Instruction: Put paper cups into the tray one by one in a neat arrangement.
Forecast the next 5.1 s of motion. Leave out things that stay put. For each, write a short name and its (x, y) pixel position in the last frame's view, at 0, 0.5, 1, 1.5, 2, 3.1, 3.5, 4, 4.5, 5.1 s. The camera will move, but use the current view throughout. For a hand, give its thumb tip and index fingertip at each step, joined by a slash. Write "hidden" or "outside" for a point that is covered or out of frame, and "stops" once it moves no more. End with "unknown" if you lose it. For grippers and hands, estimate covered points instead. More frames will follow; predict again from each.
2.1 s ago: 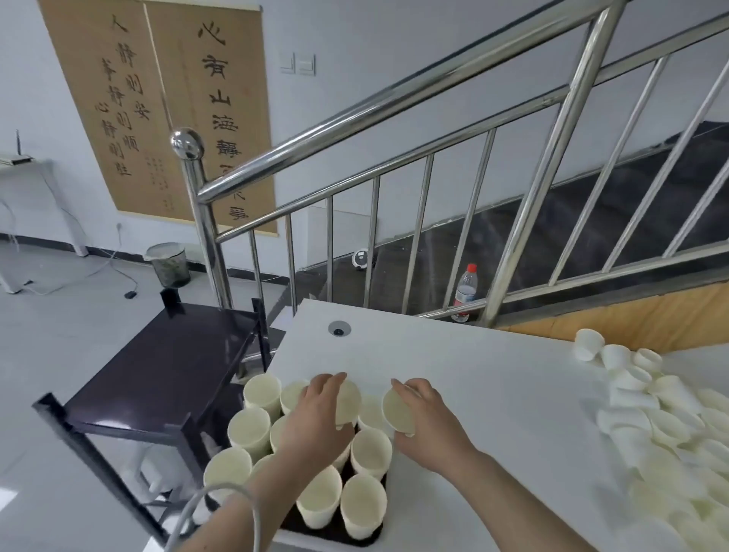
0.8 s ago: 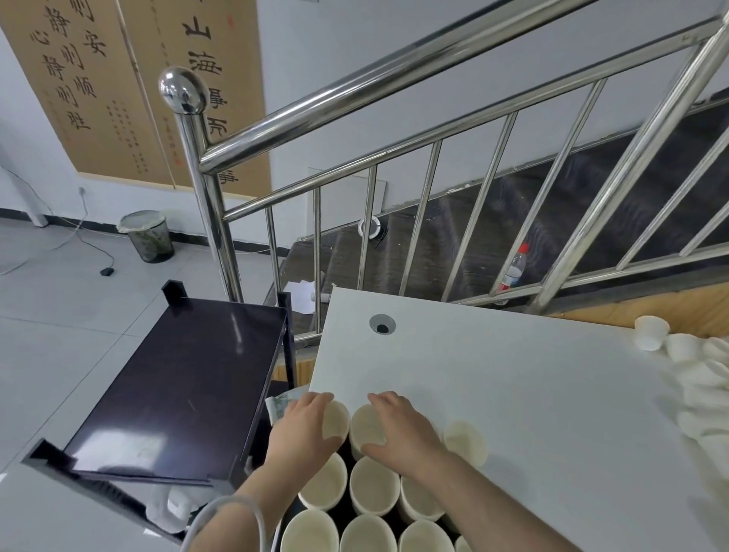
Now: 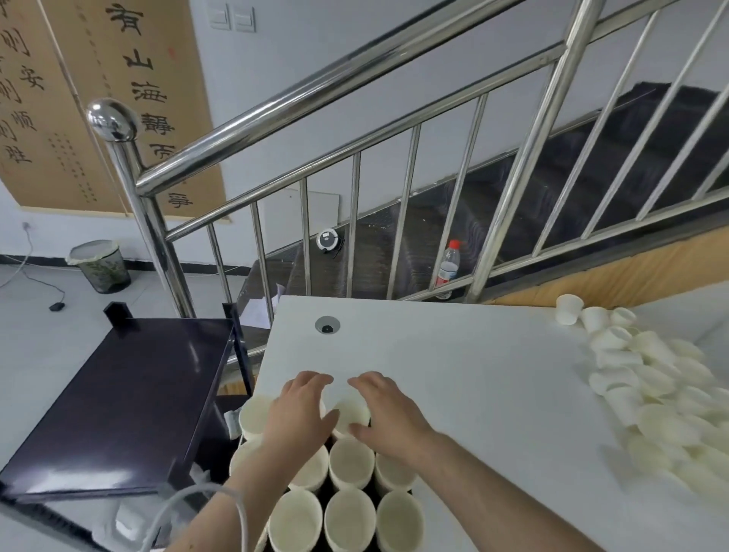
white paper cup: hidden hidden hidden (696, 422) (683, 425) (602, 392) (598, 390) (606, 392) (609, 389) (631, 401)
white paper cup: hidden hidden hidden (639, 397) (639, 397) (630, 399) (629, 409) (621, 397) (619, 397) (647, 412)
left hand: (338, 401)/(331, 367) (518, 452)/(508, 412) (662, 473)/(650, 434) (696, 436)/(664, 396) (684, 441)/(650, 394) (597, 406)/(582, 370) (593, 404)/(578, 369) (605, 410)/(585, 369) (601, 403)/(583, 366) (618, 418)/(598, 373)
right hand: (349, 418)/(349, 370) (562, 475)/(553, 423) (721, 498)/(708, 449) (721, 446)/(709, 407) (700, 445)/(680, 408) (629, 404)/(629, 389) (615, 396)/(623, 393) (623, 411)/(618, 392) (618, 404)/(602, 372) (642, 421)/(629, 383)

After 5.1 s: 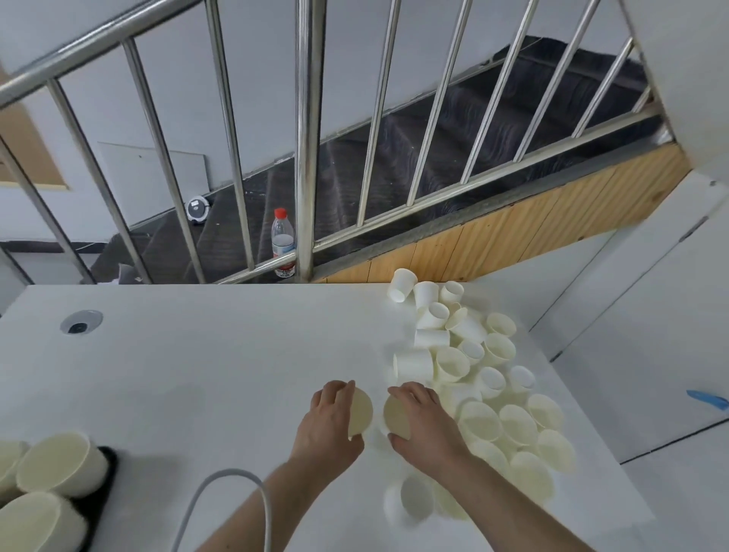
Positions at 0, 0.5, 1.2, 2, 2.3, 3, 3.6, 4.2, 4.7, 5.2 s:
white paper cup: (358, 411) (242, 547) outside outside outside outside stops
white paper cup: (398, 414) (307, 528) (29, 504) (26, 467) (38, 467) (50, 469) stops
left hand: (358, 428)/(351, 373) outside/(230, 490) outside outside outside outside/(9, 416) outside/(235, 485) (399, 551)/(401, 484) (420, 524)/(419, 466) (421, 516)/(421, 470)
right hand: (388, 427)/(387, 380) outside/(294, 481) outside/(14, 457) outside/(32, 414) outside/(45, 425) (18, 480)/(63, 415) (281, 550)/(299, 479) outside/(440, 488) (440, 512)/(439, 451) (444, 519)/(433, 466)

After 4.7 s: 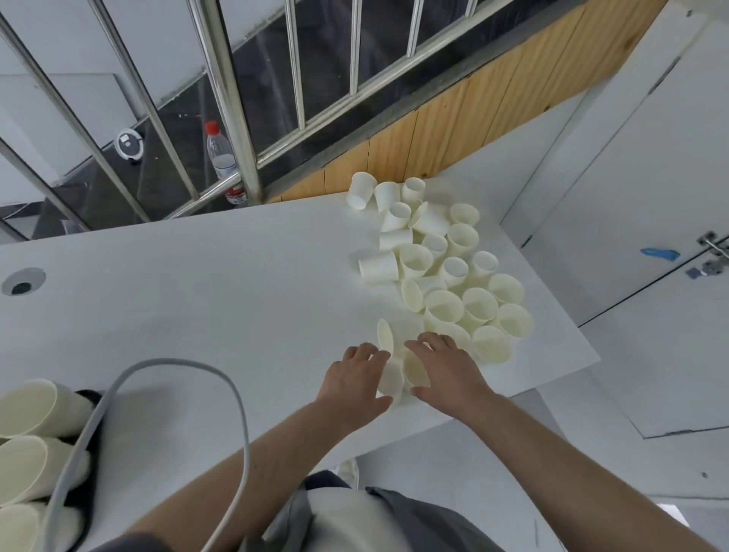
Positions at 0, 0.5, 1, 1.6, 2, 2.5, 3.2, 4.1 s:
white paper cup: (390, 378) (390, 381) (360, 355) (364, 341) (368, 352) (366, 372) (348, 382) outside
white paper cup: (416, 366) (415, 373) (405, 362) (409, 362) (409, 362) (395, 367) (375, 379) outside
left hand: (391, 392)/(387, 349) (394, 387)/(391, 352) (365, 360)/(344, 329) (377, 353)/(352, 312) (377, 371)/(356, 318) (369, 389)/(362, 335) (346, 395)/(349, 342) outside/(70, 512)
right hand: (410, 381)/(405, 333) (415, 387)/(402, 347) (396, 379)/(394, 337) (390, 338)/(383, 342) (395, 358)/(383, 332) (404, 383)/(388, 342) (376, 394)/(365, 345) outside/(104, 501)

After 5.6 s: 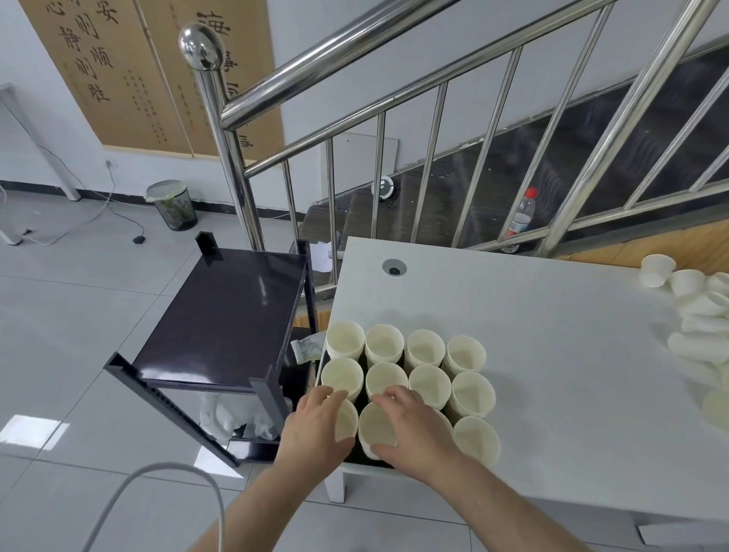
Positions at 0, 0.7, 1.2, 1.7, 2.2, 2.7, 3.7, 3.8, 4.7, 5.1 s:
white paper cup: outside outside outside outside outside outside (726, 419) (728, 422) (728, 416) outside
left hand: (355, 429)/(347, 382) (386, 415)/(383, 374) (549, 444)/(540, 399) outside outside outside outside outside outside outside
right hand: (372, 439)/(368, 389) (406, 430)/(397, 385) (566, 459)/(554, 410) outside outside outside outside outside outside outside

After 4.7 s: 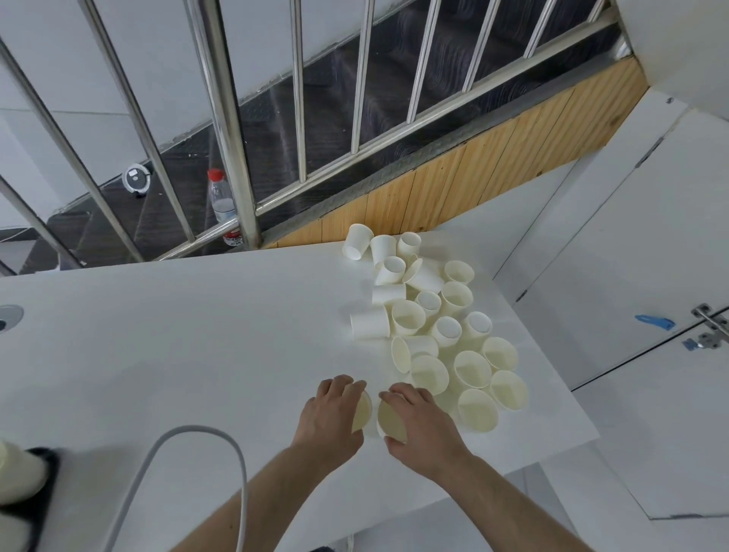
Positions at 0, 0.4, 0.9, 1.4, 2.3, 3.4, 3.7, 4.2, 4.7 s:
white paper cup: (359, 410) (335, 465) outside outside outside outside outside outside hidden
white paper cup: (392, 418) (371, 460) outside outside outside outside outside outside hidden
left hand: (357, 423)/(363, 374) (333, 489)/(335, 425) outside/(211, 529) outside outside outside outside/(30, 548) (283, 546)/(292, 482) (375, 414)/(378, 378)
right hand: (384, 430)/(378, 384) (361, 489)/(353, 429) outside/(240, 528) outside outside outside outside/(46, 550) (319, 528)/(323, 465) (403, 416)/(409, 369)

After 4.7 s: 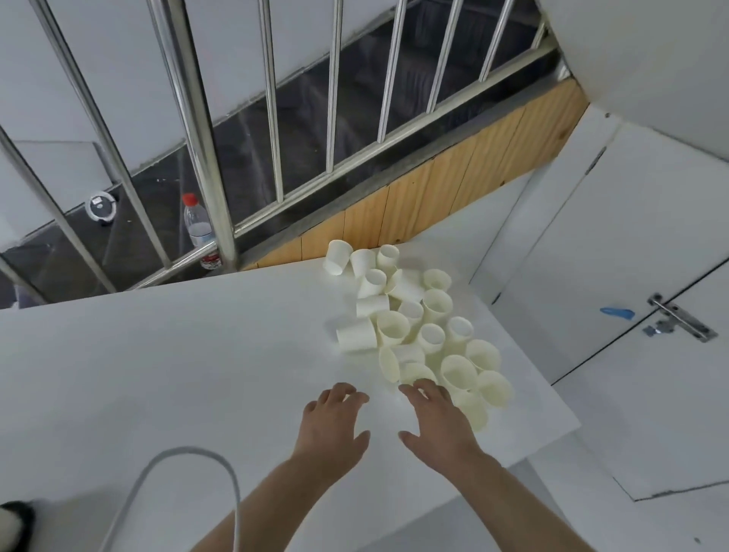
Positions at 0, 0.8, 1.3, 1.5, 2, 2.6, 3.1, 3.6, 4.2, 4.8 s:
white paper cup: (418, 377) (394, 397) (368, 393) (372, 395) (381, 396) (352, 382) (354, 386) (356, 381) (289, 514) outside
white paper cup: (400, 361) (400, 361) (400, 361) (400, 361) (395, 366) (388, 372) (385, 377) (386, 377) (340, 478) outside
left hand: (369, 423)/(369, 388) (369, 387)/(367, 357) (346, 390)/(342, 361) (347, 384)/(343, 356) (397, 402)/(383, 354) (362, 385)/(354, 344) (364, 390)/(355, 349) (360, 385)/(355, 345) (291, 545)/(283, 469) outside
right hand: (396, 423)/(398, 377) (386, 397)/(385, 359) (356, 404)/(352, 365) (366, 371)/(371, 351) (392, 361)/(398, 350) (407, 356)/(393, 343) (374, 389)/(373, 347) (382, 382)/(375, 341) (332, 510)/(317, 445) outside

